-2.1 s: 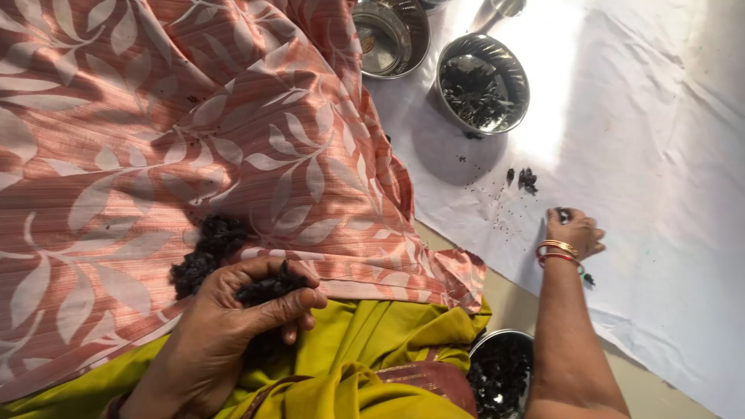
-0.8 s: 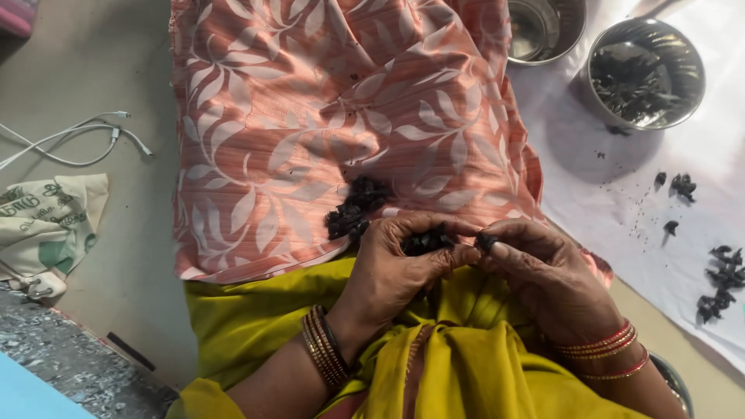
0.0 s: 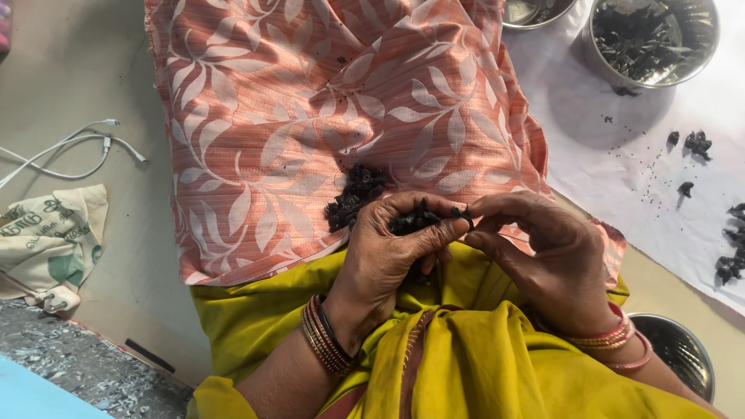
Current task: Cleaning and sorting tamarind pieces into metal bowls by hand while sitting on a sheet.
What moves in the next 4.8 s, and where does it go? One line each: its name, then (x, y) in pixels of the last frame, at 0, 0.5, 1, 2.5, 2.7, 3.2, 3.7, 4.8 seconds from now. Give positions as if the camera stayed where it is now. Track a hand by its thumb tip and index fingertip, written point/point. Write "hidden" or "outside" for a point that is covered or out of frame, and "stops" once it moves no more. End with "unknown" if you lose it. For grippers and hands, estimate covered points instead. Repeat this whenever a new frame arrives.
bunch of dark tamarind pieces: (413, 222) (416, 222) (411, 224) (423, 234) (415, 230) (421, 233) (418, 232) (423, 228)
small dark tamarind piece: (463, 216) (462, 215) (465, 224) (470, 242) (464, 229) (471, 243) (464, 234) (458, 222)
right hand: (476, 239)/(476, 210) (483, 232)/(483, 212) (485, 229)/(471, 208) (481, 224)/(479, 226) (487, 217)/(491, 212) (479, 216)/(481, 215) (473, 224)/(475, 227) (504, 200)/(518, 200)

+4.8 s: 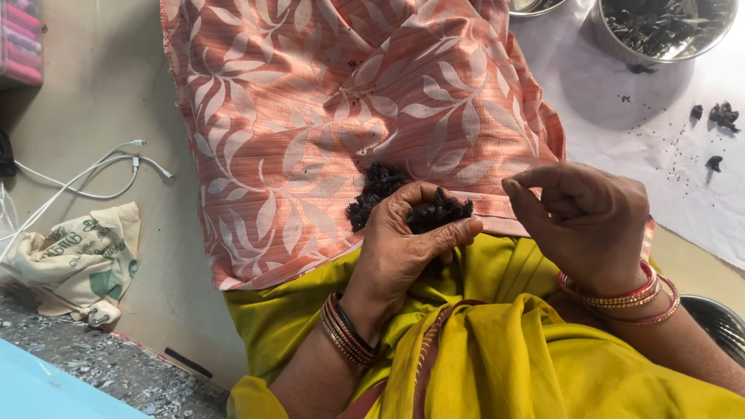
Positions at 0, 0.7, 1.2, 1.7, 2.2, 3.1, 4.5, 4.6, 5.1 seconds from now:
bunch of dark tamarind pieces: (433, 218) (416, 225) (420, 225) (412, 211) (420, 223) (422, 226) (408, 217) (412, 215) (414, 225)
small dark tamarind piece: (467, 209) (455, 212) (461, 211) (439, 194) (447, 201) (463, 215) hidden hidden hidden
left hand: (470, 228)/(460, 208) (456, 229)/(441, 214) (457, 228)/(444, 212) (438, 209)/(436, 194) (458, 225)/(455, 209) (467, 231)/(453, 212) (432, 214)/(430, 193) (431, 216)/(432, 193) (450, 226)/(444, 213)
right hand: (513, 185)/(528, 183) (549, 273)/(536, 286) (702, 218)/(533, 144) (519, 281)/(458, 205) (569, 150)/(521, 155) (522, 250)/(488, 227) (515, 285)/(446, 205) (525, 252)/(451, 202) (589, 135)/(526, 145)

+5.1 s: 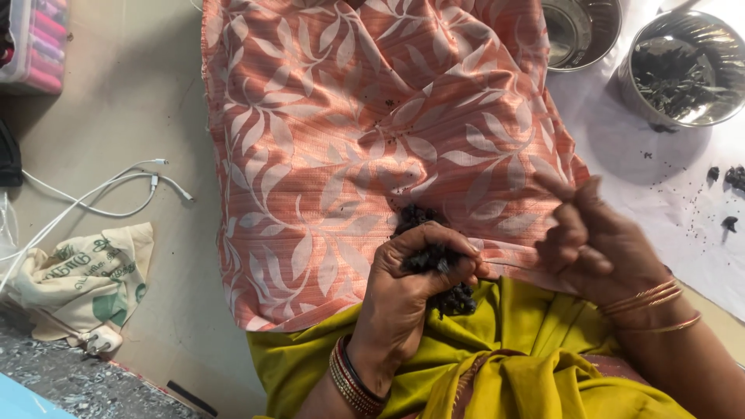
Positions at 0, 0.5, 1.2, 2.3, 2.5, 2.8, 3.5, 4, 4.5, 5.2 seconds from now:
bunch of dark tamarind pieces: (433, 261) (428, 260) (424, 254) (434, 257) (419, 248) (426, 254) (464, 302) (440, 289) (418, 271) (423, 253)
small dark tamarind piece: (729, 223) (729, 223) (729, 223) (729, 223) (729, 223) (729, 223) (729, 223) (729, 223) (729, 223) (624, 180)
left hand: (470, 264)/(465, 251) (469, 267)/(460, 244) (469, 258)/(452, 241) (468, 268)/(467, 244) (447, 253)/(443, 230) (458, 257)/(458, 243) (496, 325)/(499, 313) (475, 312)/(475, 304) (450, 288)/(453, 280) (466, 272)/(454, 264)
right hand: (600, 178)/(536, 181) (622, 200)/(608, 201) (538, 261)/(504, 256) (497, 318)/(454, 264) (526, 301)/(472, 265) (563, 212)/(507, 233) (671, 202)/(676, 210) (673, 182)/(663, 204) (698, 204)/(697, 207) (629, 187)/(671, 161)

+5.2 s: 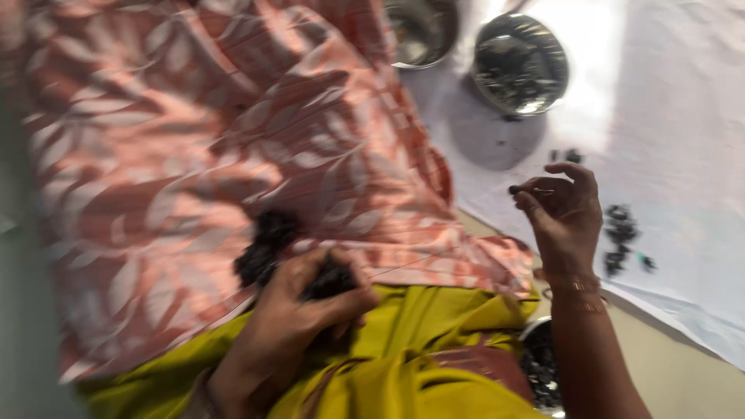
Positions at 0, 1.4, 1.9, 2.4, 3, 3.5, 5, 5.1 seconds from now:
bunch of dark tamarind pieces: (329, 282) (314, 274) (311, 272) (299, 269) (316, 272) (315, 262) (321, 253) (326, 260)
small dark tamarind piece: (514, 190) (354, 261) (349, 260) hidden hidden hidden (360, 248) (367, 260)
left hand: (373, 296)/(362, 290) (358, 278)/(350, 261) (352, 276)/(343, 264) (335, 273)/(326, 256) (356, 280)/(354, 266) (353, 264)/(346, 250) (349, 250)/(339, 238) (359, 262)/(350, 247)
right hand: (521, 195)/(551, 170) (405, 306)/(391, 295) (395, 302)/(391, 295) (502, 245)/(488, 249) (394, 243)/(372, 210) (388, 251)/(381, 257) (366, 279)/(371, 280) (382, 247)/(388, 253)

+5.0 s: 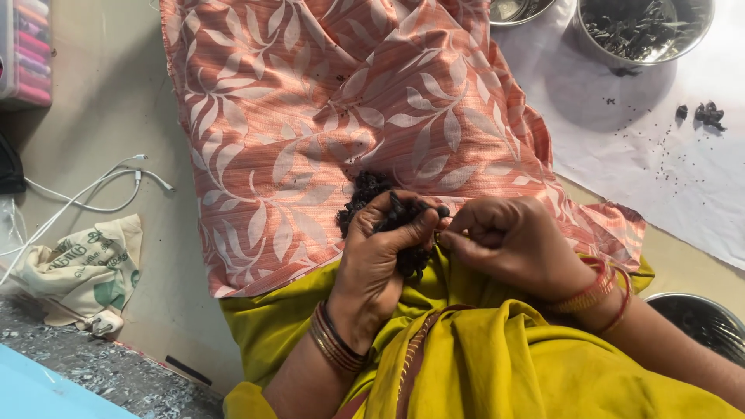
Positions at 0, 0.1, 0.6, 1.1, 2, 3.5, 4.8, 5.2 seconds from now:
bunch of dark tamarind pieces: (403, 218) (407, 224) (412, 223) (429, 239) (412, 223) (401, 224) (383, 219) (371, 222)
left hand: (430, 215)/(420, 203) (441, 227)/(432, 212) (439, 225)/(433, 209) (458, 253)/(468, 243) (444, 227)/(431, 215) (429, 219)/(425, 205) (416, 217)/(407, 204) (404, 219)/(393, 206)
right hand: (447, 245)/(452, 246) (464, 214)/(470, 220) (462, 224)/(466, 235) (467, 207)/(483, 213) (533, 282)/(509, 288) (591, 131)/(556, 150) (713, 150)/(584, 158) (594, 173)/(578, 175)

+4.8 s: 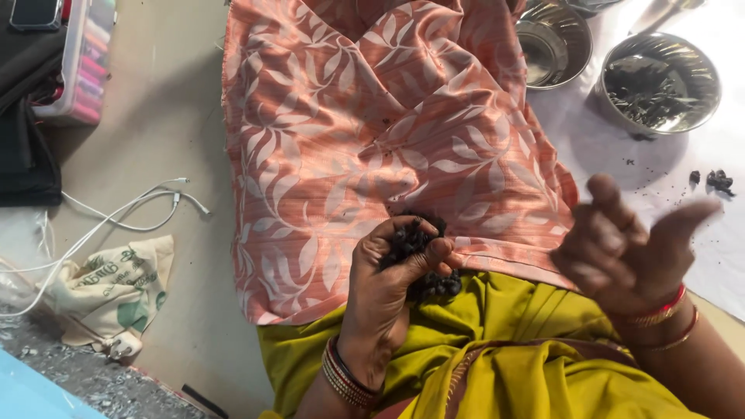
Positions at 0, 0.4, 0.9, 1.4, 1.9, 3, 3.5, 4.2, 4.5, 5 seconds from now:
bunch of dark tamarind pieces: (410, 244) (399, 247) (407, 246) (410, 249) (416, 243) (416, 255) (406, 250) (418, 248) (424, 255) (427, 260)
left hand: (442, 245)/(433, 232) (430, 246)/(420, 233) (439, 247)/(428, 235) (443, 253)/(431, 236) (435, 244)/(434, 223) (454, 257)/(439, 242) (439, 251)/(428, 237) (439, 248)/(436, 227) (456, 254)/(452, 242) (459, 263)/(459, 252)
right hand: (715, 198)/(599, 199) (602, 213)/(587, 215) (567, 231)/(514, 234) (662, 208)/(515, 169) (513, 294)/(449, 251) (528, 249)/(493, 199) (556, 270)/(513, 289) (484, 314)/(441, 242) (493, 244)/(459, 242) (570, 192)/(559, 183)

